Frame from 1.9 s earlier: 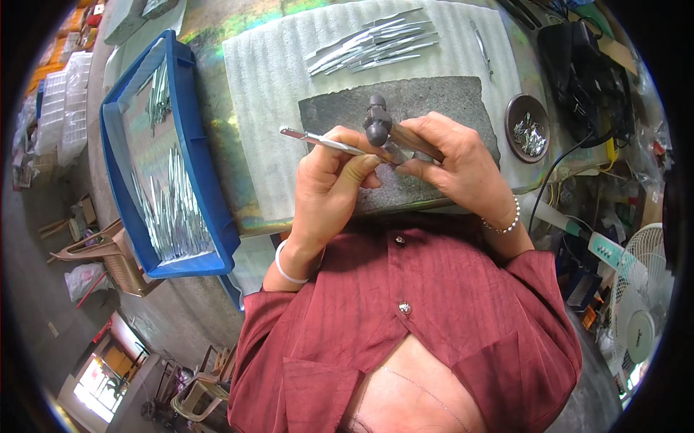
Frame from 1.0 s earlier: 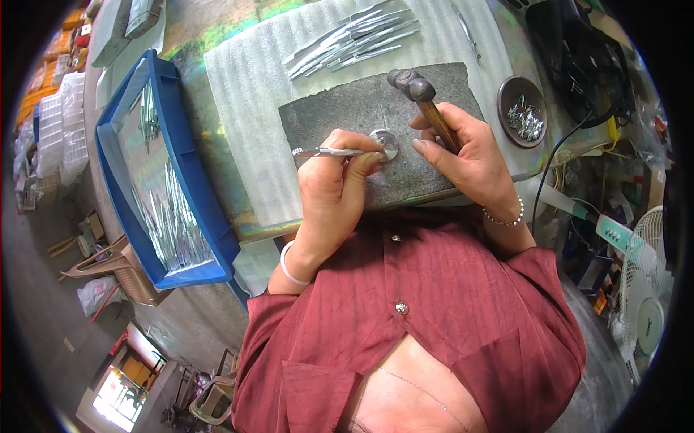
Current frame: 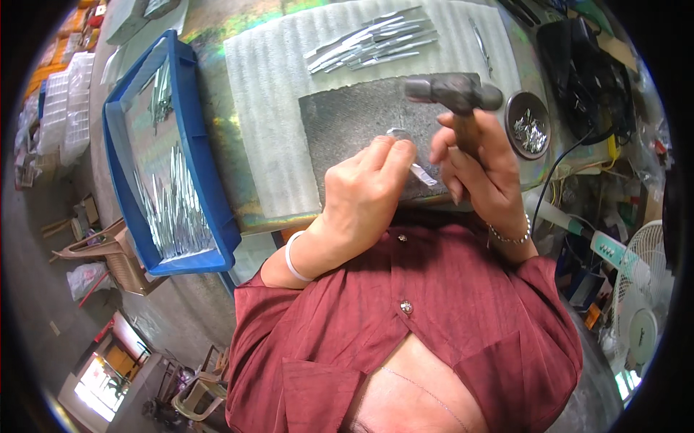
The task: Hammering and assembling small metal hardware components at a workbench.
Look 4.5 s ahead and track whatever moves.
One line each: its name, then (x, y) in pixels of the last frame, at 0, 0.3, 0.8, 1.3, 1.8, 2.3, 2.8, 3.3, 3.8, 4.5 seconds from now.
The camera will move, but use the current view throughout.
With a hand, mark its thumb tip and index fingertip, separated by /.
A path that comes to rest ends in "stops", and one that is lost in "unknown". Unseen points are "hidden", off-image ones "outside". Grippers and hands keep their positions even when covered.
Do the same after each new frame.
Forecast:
ball-peen hammer with wooden handle: (464, 119) (474, 181) (515, 211) (541, 227) (539, 203) (449, 118) (442, 125) stops
silver metal compass leg: (414, 169) (424, 167) (423, 154) (426, 156) (382, 140) (323, 122) (351, 115) hidden hidden (331, 147)
left hand: (396, 166)/(403, 152) (404, 168)/(409, 155) (393, 160)/(411, 151) (405, 160)/(407, 157) (402, 150)/(400, 149) (342, 129)/(362, 132) (376, 132)/(374, 117) (319, 137)/(328, 136) (318, 148)/(333, 141) (334, 149)/(342, 133)
right hand: (451, 154)/(446, 117) (442, 198)/(441, 176) (515, 236)/(512, 195) (513, 258)/(527, 211) (530, 233)/(537, 179) (465, 147)/(462, 108) (479, 103)/(479, 75) (443, 24)/(448, 13) (451, 23)/(455, 18) (385, 176)/(374, 168)

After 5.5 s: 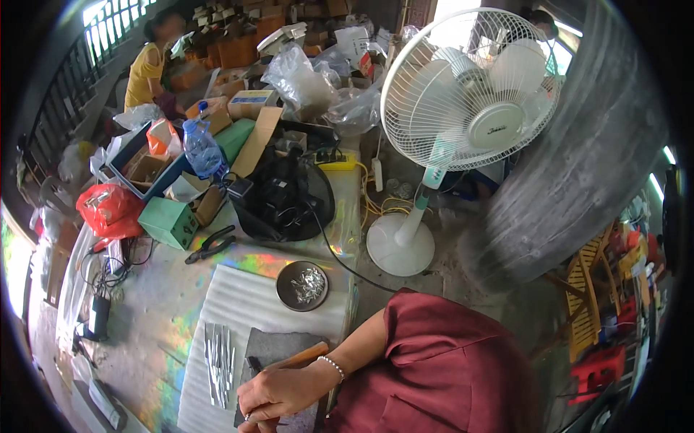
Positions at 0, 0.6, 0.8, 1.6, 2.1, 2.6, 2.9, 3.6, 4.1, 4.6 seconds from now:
silver metal compass leg: hidden (271, 410) (272, 413) (289, 416) (287, 410) (290, 408) (298, 407) (295, 401) (288, 394) (283, 385)
silver compass leg with thumbscrew: hidden (261, 411) (262, 413) (287, 416) (288, 407) (292, 403) (300, 402) (300, 394) (294, 387) (289, 377)
left hand: (259, 421)/(259, 416) (280, 416)/(275, 412) (280, 418)/(273, 414) (286, 410)/(285, 412) (274, 402)/(277, 402) (266, 401)/(279, 405) (275, 397)/(289, 402) (275, 388)/(285, 392) (270, 380)/(280, 387) (264, 370)/(273, 381)
right hand: (258, 421)/(259, 414) (270, 414)/(264, 409) (271, 417)/(265, 410) (266, 403)/(273, 401) (252, 391)/(263, 390) (256, 388)/(265, 388) (262, 384)/(273, 387) (261, 374)/(275, 378) (258, 366)/(270, 369) (255, 354)/(266, 358)

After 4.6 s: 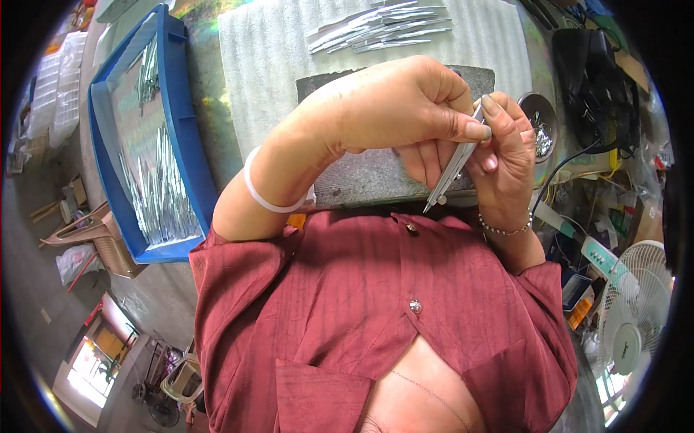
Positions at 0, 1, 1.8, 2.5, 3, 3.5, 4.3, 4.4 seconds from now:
silver metal compass leg: (454, 158) (428, 191) (441, 167) (345, 94) (340, 86) (392, 105) (396, 185) (393, 185)
silver compass leg with thumbscrew: (461, 159) (442, 189) (447, 167) (475, 84) (485, 40) stops
left hand: (490, 130)/(461, 142) (456, 158)/(437, 170) (474, 130)/(446, 143) (342, 71)/(329, 78) (295, 55)/(288, 49) (346, 103)/(346, 99) (395, 190)/(387, 194) (396, 191)/(388, 195)
right hand: (493, 101)/(491, 120) (459, 128)/(460, 148) (477, 103)/(478, 128) (469, 8)/(472, 11) (411, 107)/(411, 64) (422, 120)/(411, 105) (387, 152)/(382, 153) (387, 153)/(382, 153)

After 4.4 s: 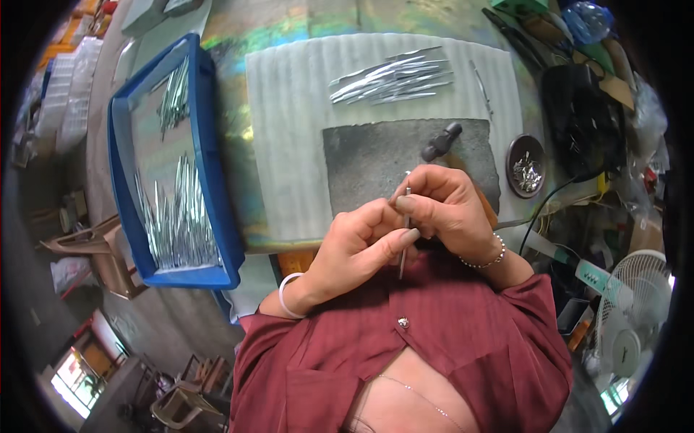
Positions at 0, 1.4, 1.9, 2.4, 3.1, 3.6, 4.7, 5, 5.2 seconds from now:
silver metal compass leg: (406, 227) (381, 227) (374, 227) (398, 223) (406, 216) (383, 212) (357, 218) (353, 220) (352, 221)
left hand: (407, 233)/(400, 236) (384, 233)/(389, 233) (382, 233)/(379, 233) (409, 240)/(384, 234) (410, 231)/(404, 232) (396, 230)/(376, 229) (363, 232)/(366, 225) stops
right hand: (402, 200)/(397, 200) (373, 201)/(380, 204) (369, 199)/(373, 202) (406, 196)/(394, 201) (406, 196)/(415, 199) (384, 189)/(384, 193) (351, 196)/(353, 194) (347, 199)/(351, 200) (345, 199)/(350, 203)

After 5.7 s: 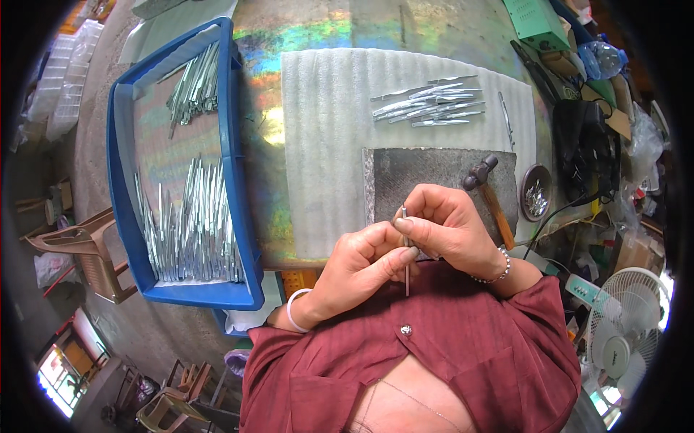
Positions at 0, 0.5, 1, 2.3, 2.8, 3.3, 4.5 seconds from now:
silver metal compass leg: (407, 246) (314, 206) (309, 196) (332, 162) (337, 153) stops
left hand: (408, 252)/(410, 250) (305, 222)/(298, 208) (288, 193)/(289, 184) (336, 182)/(323, 178) (330, 166)/(320, 159) (394, 67)/(392, 58) (397, 38)/(394, 37)
right hand: (406, 222)/(406, 224) (557, 323)/(590, 302) (595, 392)/(628, 362) (445, 259)/(440, 248) (494, 209)/(498, 194) (452, 202)/(465, 177) (469, 190)/(474, 179)

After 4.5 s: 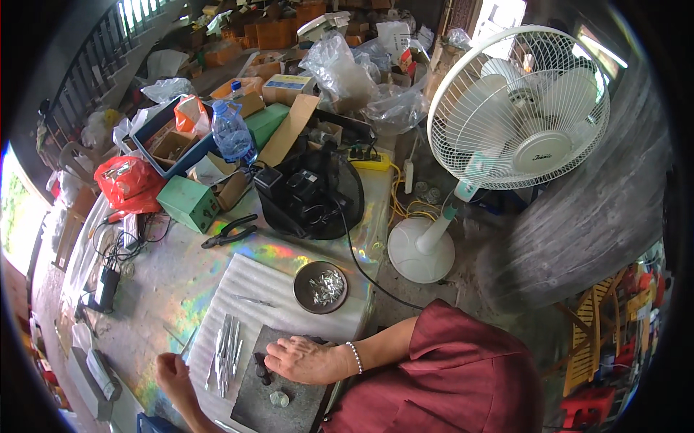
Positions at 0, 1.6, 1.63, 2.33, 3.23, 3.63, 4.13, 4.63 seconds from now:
ball-peen hammer with wooden handle: (273, 365) (311, 272) (311, 270) (307, 274) (308, 279) (278, 345) (257, 414) (265, 409)
silver metal compass leg: (186, 345) (270, 427) (269, 425) (261, 429) outside (257, 431) (264, 424) (268, 422)
left hand: (177, 360)/(176, 361) (275, 425)/(267, 420) (274, 424)/(266, 419) (271, 422)/(264, 415) outside/(253, 430) (270, 423)/(271, 415) stops
right hand: (283, 368)/(278, 360) (317, 276)/(319, 267) (316, 276)/(319, 267) (316, 280)/(319, 273) (315, 286)/(312, 279) (291, 346)/(285, 342) (278, 412)/(279, 410) (283, 414)/(280, 407)

